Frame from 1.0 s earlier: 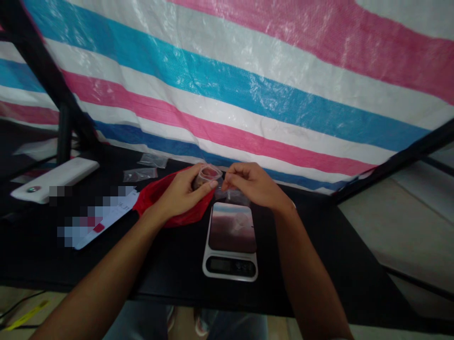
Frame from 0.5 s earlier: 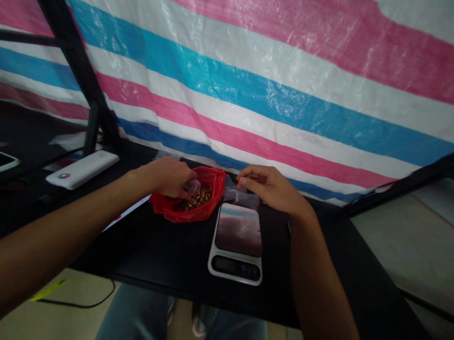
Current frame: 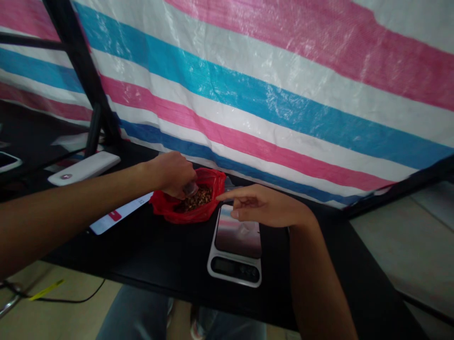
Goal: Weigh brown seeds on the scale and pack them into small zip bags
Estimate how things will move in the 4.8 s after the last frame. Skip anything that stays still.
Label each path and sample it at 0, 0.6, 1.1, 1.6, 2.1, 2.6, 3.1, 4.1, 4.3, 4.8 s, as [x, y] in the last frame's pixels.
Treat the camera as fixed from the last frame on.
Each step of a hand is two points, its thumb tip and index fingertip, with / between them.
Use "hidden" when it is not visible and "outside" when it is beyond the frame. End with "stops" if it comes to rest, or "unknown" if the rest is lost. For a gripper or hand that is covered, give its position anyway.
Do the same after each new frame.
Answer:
small clear zip bag: [190, 188] [187, 190] [184, 191] [211, 181] [253, 196] [234, 197] hidden hidden hidden hidden
small clear zip bag: hidden hidden [271, 204] [270, 197] [276, 195] [259, 177] [228, 185] [229, 190] stops
left hand: [183, 194]/[185, 184] [185, 193]/[181, 186] [178, 189]/[180, 188] [213, 189]/[213, 176] [258, 204]/[251, 191] [256, 180]/[253, 182] [232, 184]/[225, 190] [223, 186]/[215, 191] [231, 199]/[230, 179] [235, 202]/[233, 184]
right hand: [230, 213]/[215, 203] [236, 198]/[231, 190] [255, 189]/[254, 186] [270, 206]/[263, 191] [274, 200]/[276, 191] [256, 187]/[253, 171] [232, 185]/[227, 175] [234, 191]/[242, 197] [235, 187]/[236, 195] [236, 187]/[237, 194]

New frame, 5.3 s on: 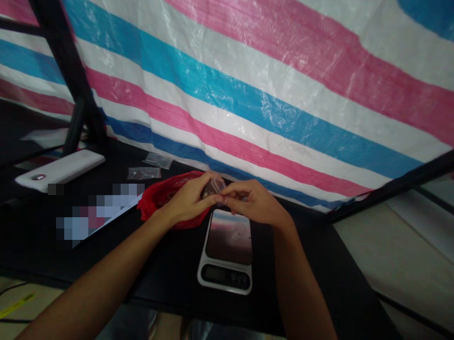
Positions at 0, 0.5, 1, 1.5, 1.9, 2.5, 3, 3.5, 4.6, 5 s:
small clear zip bag: [214, 188] [194, 181] [185, 193] [182, 191] [186, 191] [191, 190] [204, 191] [256, 193] [245, 203] [245, 203]
left hand: [225, 197]/[224, 184] [199, 193]/[197, 183] [178, 198]/[183, 190] [176, 196]/[185, 188] [185, 192]/[186, 186] [190, 191]/[193, 187] [218, 188]/[212, 199] [197, 204]/[202, 198] [198, 194]/[200, 196] [206, 197]/[209, 198]
right hand: [220, 202]/[219, 205] [226, 197]/[218, 195] [227, 200]/[220, 195] [229, 199]/[222, 194] [234, 197]/[228, 193] [248, 200]/[244, 203] [219, 193]/[215, 192] [270, 193]/[272, 198] [258, 198]/[256, 209] [257, 199]/[254, 209]

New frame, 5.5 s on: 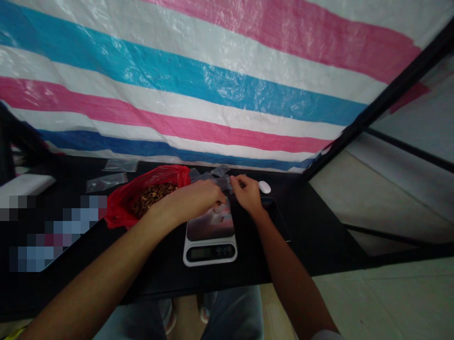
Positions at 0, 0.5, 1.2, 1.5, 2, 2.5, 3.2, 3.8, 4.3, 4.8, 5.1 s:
left hand: [217, 204]/[220, 215] [215, 207]/[224, 212] [218, 209]/[228, 209] [221, 212]/[235, 201] [165, 196]/[172, 197] [173, 198]/[178, 203] [167, 190]/[173, 193] unknown
right hand: [231, 177]/[231, 187] [225, 203]/[225, 205] [227, 213]/[226, 211] [225, 210]/[223, 208] [222, 199]/[215, 198] [220, 193]/[218, 198] [222, 191]/[222, 197] [223, 190]/[224, 198] stops

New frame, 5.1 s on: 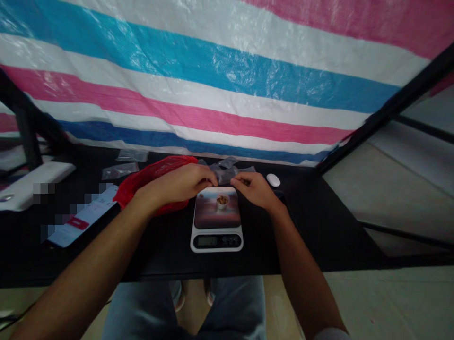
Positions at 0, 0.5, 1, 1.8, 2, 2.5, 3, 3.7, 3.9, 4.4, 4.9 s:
left hand: [212, 185]/[218, 190] [204, 191]/[208, 195] [173, 180]/[182, 181] [178, 192]/[185, 191] [179, 190]/[186, 191] [176, 184]/[182, 185] [212, 191]/[219, 194] [225, 199]/[231, 206] [225, 200]/[235, 203] [222, 198]/[229, 198] [175, 191]/[185, 190]

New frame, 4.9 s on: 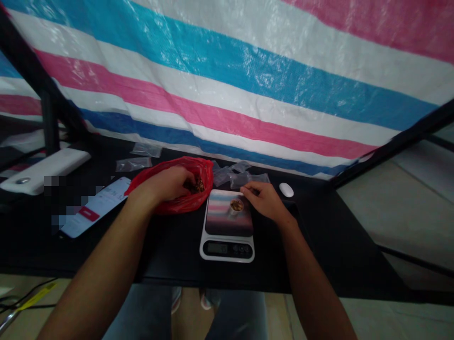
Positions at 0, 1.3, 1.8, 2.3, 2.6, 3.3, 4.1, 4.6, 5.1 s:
left hand: [187, 190]/[196, 190] [242, 206]/[247, 209] [242, 207]/[253, 202] [234, 195]/[243, 197] [216, 213]/[219, 215] [229, 200]/[230, 202] [231, 201]/[230, 204] [230, 202]/[231, 205] [196, 174]/[197, 177]
right hand: [241, 188]/[241, 196] [242, 189]/[241, 197] [241, 189]/[240, 196] [243, 214]/[241, 211] [243, 212]/[242, 212] [241, 201]/[242, 199] [241, 201]/[241, 201] [241, 200]/[242, 203] [249, 182]/[251, 193]

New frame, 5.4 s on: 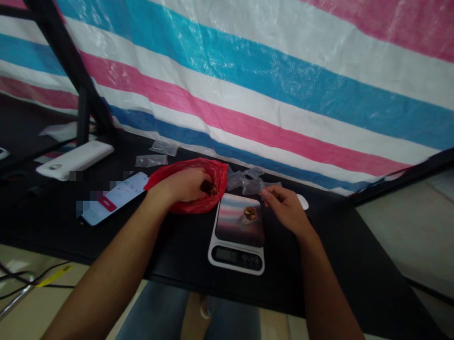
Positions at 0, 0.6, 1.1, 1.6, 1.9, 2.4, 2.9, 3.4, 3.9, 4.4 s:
left hand: [203, 191]/[212, 188] [206, 186]/[212, 187] [205, 181]/[212, 183] [205, 185]/[211, 187] [203, 190]/[211, 191] [204, 183]/[208, 188] [220, 185]/[217, 188] [214, 182]/[211, 183] [251, 204]/[256, 209] [253, 207]/[262, 213]

